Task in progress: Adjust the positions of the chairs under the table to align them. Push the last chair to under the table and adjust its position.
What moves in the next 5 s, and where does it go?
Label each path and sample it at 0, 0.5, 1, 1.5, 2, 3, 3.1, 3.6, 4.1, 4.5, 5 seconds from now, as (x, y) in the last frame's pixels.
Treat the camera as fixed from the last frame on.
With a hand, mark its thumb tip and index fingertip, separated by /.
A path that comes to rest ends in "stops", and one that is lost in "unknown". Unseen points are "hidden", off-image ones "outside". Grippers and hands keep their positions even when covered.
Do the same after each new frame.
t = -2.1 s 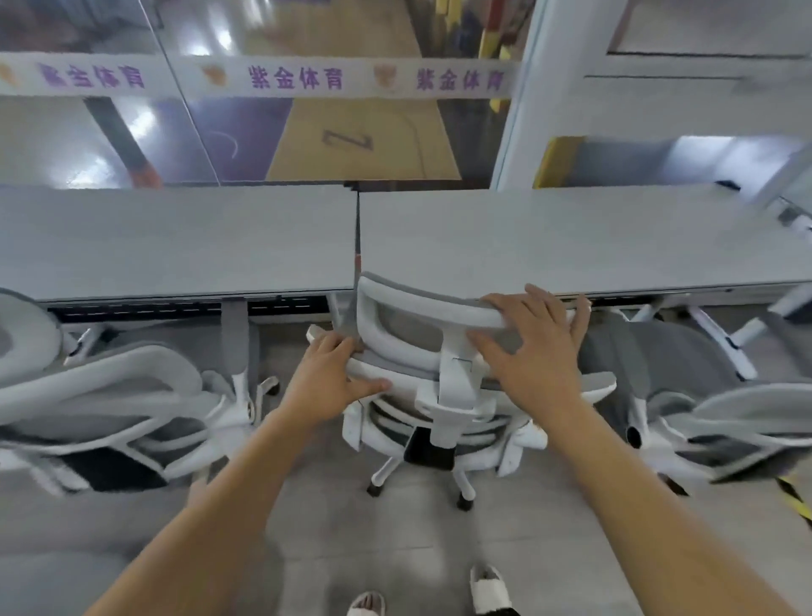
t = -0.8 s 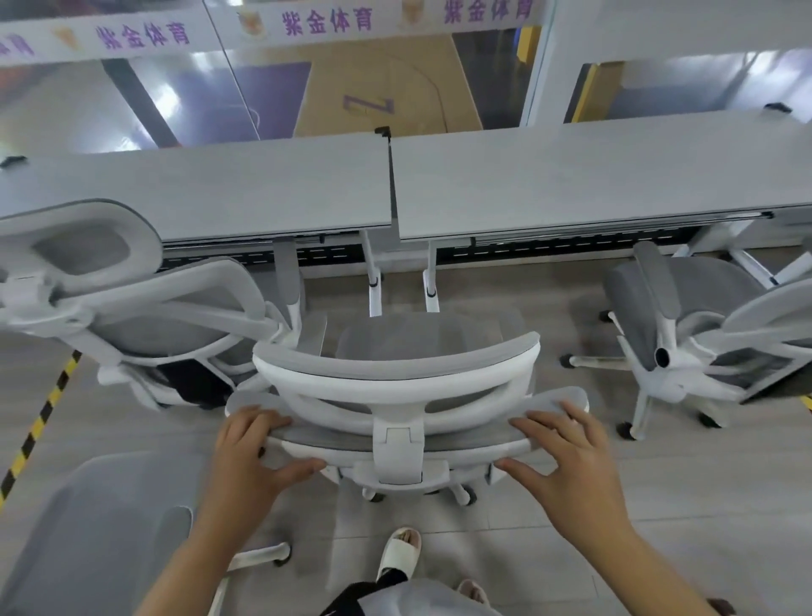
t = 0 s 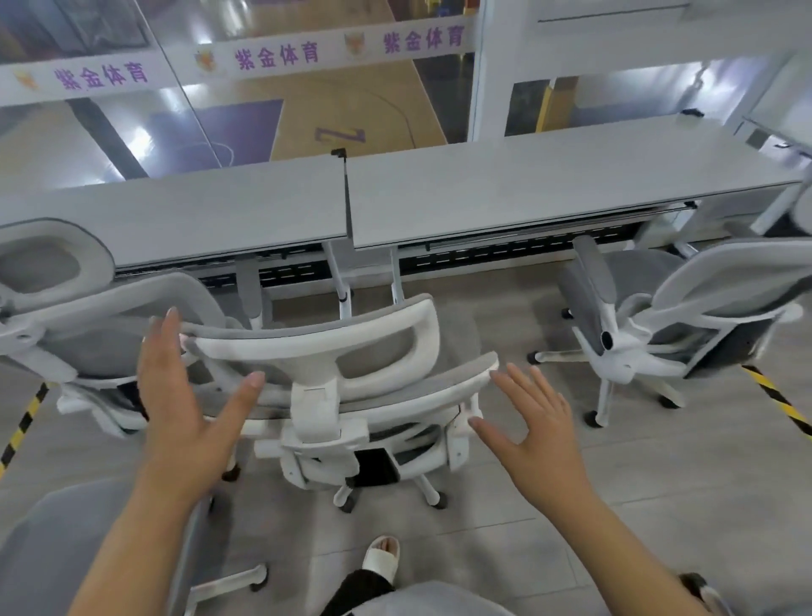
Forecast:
white and grey office chair: (679, 305) (679, 305) (679, 305) (681, 312) (704, 324) (682, 333) stops
white and grey office chair: (76, 552) (76, 552) (76, 552) (76, 552) (76, 552) (76, 552) (76, 552) (76, 552) (76, 552) (76, 552) outside
left hand: (258, 382)/(178, 311) (742, 399)/(728, 331) (805, 274)/(785, 238) outside/(808, 237) outside outside outside outside outside outside unknown
right hand: (474, 419)/(489, 371) (808, 473)/outside outside outside outside outside outside outside/(788, 484) outside outside unknown

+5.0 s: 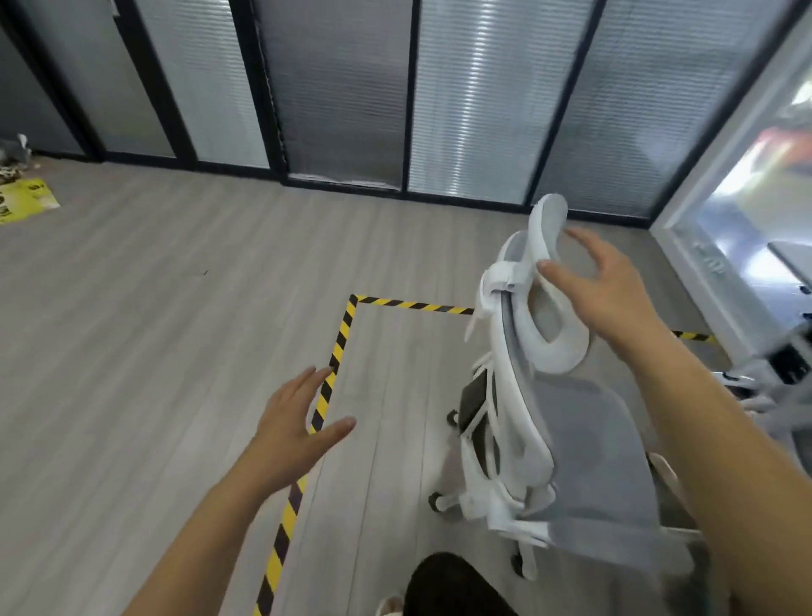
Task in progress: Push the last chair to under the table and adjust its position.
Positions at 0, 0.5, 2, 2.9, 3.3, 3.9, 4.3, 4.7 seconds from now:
white and grey office chair: (539, 419) (534, 410) (356, 375) (409, 413) stops
white and grey office chair: (777, 400) (777, 400) (777, 400) (777, 400) (777, 400) (777, 400) (777, 400) outside
left hand: (354, 415)/(331, 361) (417, 271)/(433, 242) (274, 196)/(291, 175) (482, 170)/(511, 170) (579, 193)/(611, 186) (770, 237)/outside outside outside
right hand: (540, 259)/(563, 225) (486, 217)/(485, 213) (269, 164)/(287, 205) (486, 183)/(500, 205) (578, 200)/(596, 218) (811, 191)/outside outside outside

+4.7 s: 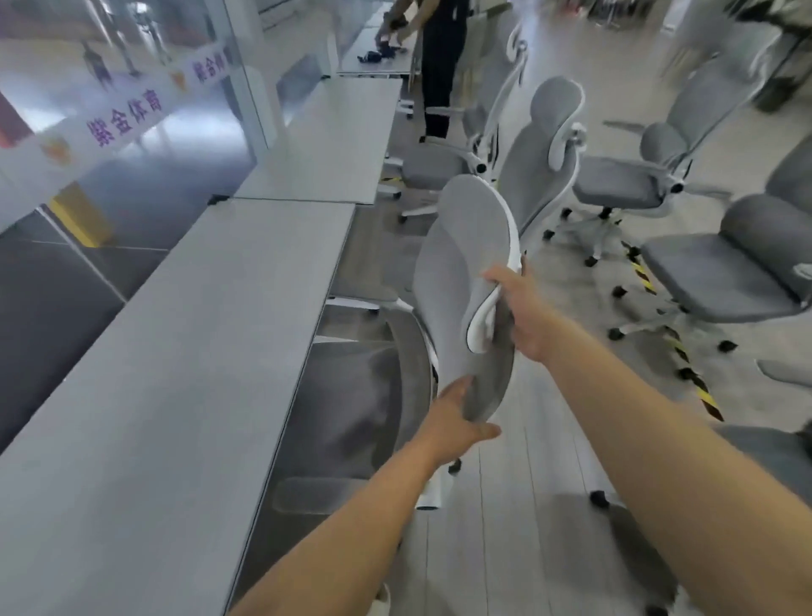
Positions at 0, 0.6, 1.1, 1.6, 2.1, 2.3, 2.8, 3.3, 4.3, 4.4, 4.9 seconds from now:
white and grey office chair: (761, 470) (761, 470) (761, 470) (761, 470) (761, 470) (761, 470) (761, 470) (761, 470) (761, 470) outside outside
white and grey office chair: (419, 368) (432, 418) (511, 545) (549, 604) (540, 592) (536, 583) outside stops
left hand: (500, 430)/(469, 376) (518, 532)/(513, 463) outside outside outside outside unknown
right hand: (478, 274)/(489, 263) (540, 362)/(544, 341) outside/(784, 582) outside outside outside outside unknown

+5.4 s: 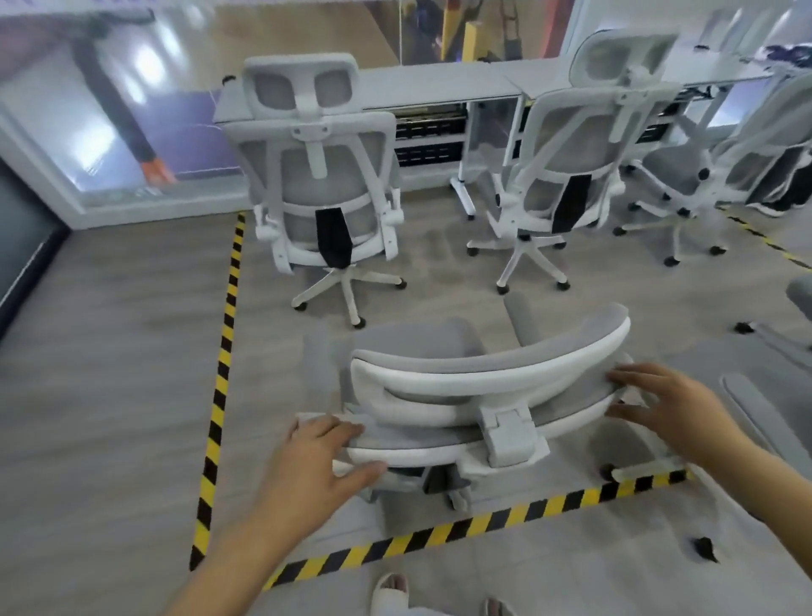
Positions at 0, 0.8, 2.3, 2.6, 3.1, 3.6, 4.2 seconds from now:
white and grey office chair: (444, 413) (346, 435) (352, 420) stops
white and grey office chair: (755, 406) (755, 406) (755, 406) (755, 406) (755, 406) outside outside
left hand: (385, 461)/(367, 427) (232, 521)/(217, 474) (472, 423)/(422, 287) outside outside outside outside
right hand: (605, 414)/(602, 379) (478, 445)/(477, 406) (672, 437)/(674, 372) outside outside outside outside

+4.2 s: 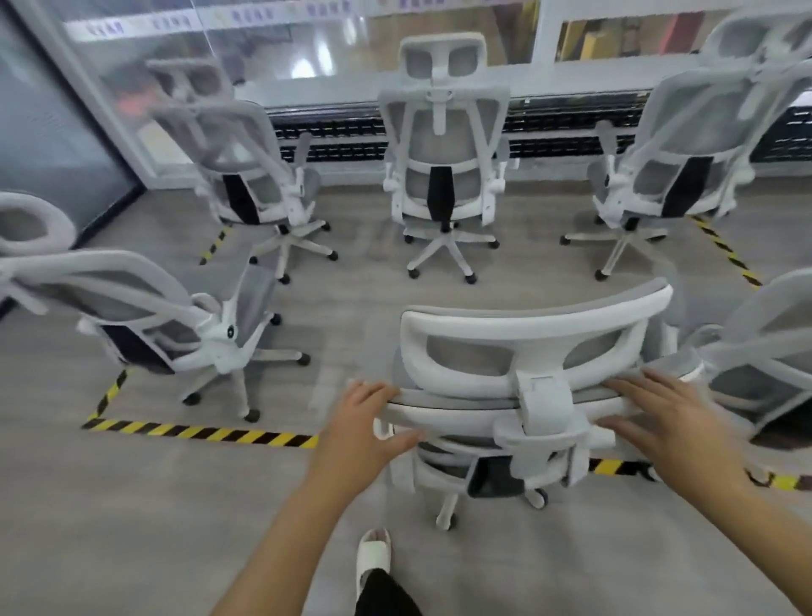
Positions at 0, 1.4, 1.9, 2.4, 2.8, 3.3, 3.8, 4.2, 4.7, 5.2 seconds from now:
white and grey office chair: (152, 311) (152, 311) (152, 311) (152, 311) (152, 311) (152, 311) (157, 313) (179, 312) (162, 318) (159, 315)
white and grey office chair: (520, 406) (443, 314) (442, 313) (448, 324) stops
left hand: (425, 431)/(403, 387) (352, 263)/(339, 251) (356, 263)/(344, 250) (267, 343)/(240, 322) (22, 402)/outside outside outside outside outside outside
right hand: (606, 425)/(613, 389) (452, 271)/(469, 256) (456, 270)/(470, 256) (331, 319)/(343, 292) (126, 341)/(154, 313) (4, 298)/(39, 273) (23, 256)/(47, 233) (20, 260)/(55, 251) outside/(36, 246) outside/(34, 243)

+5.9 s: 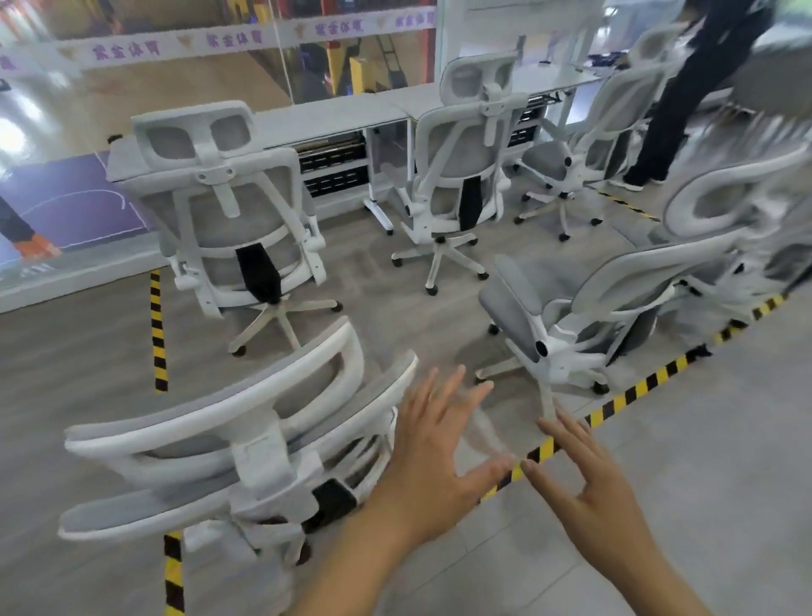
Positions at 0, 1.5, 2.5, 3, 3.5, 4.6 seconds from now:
white and grey office chair: (755, 254) (755, 254) (769, 246) (740, 233) (744, 235) (774, 215)
left hand: (513, 450)/(493, 377) outside outside outside outside outside
right hand: (525, 464)/(533, 419) outside outside outside outside outside

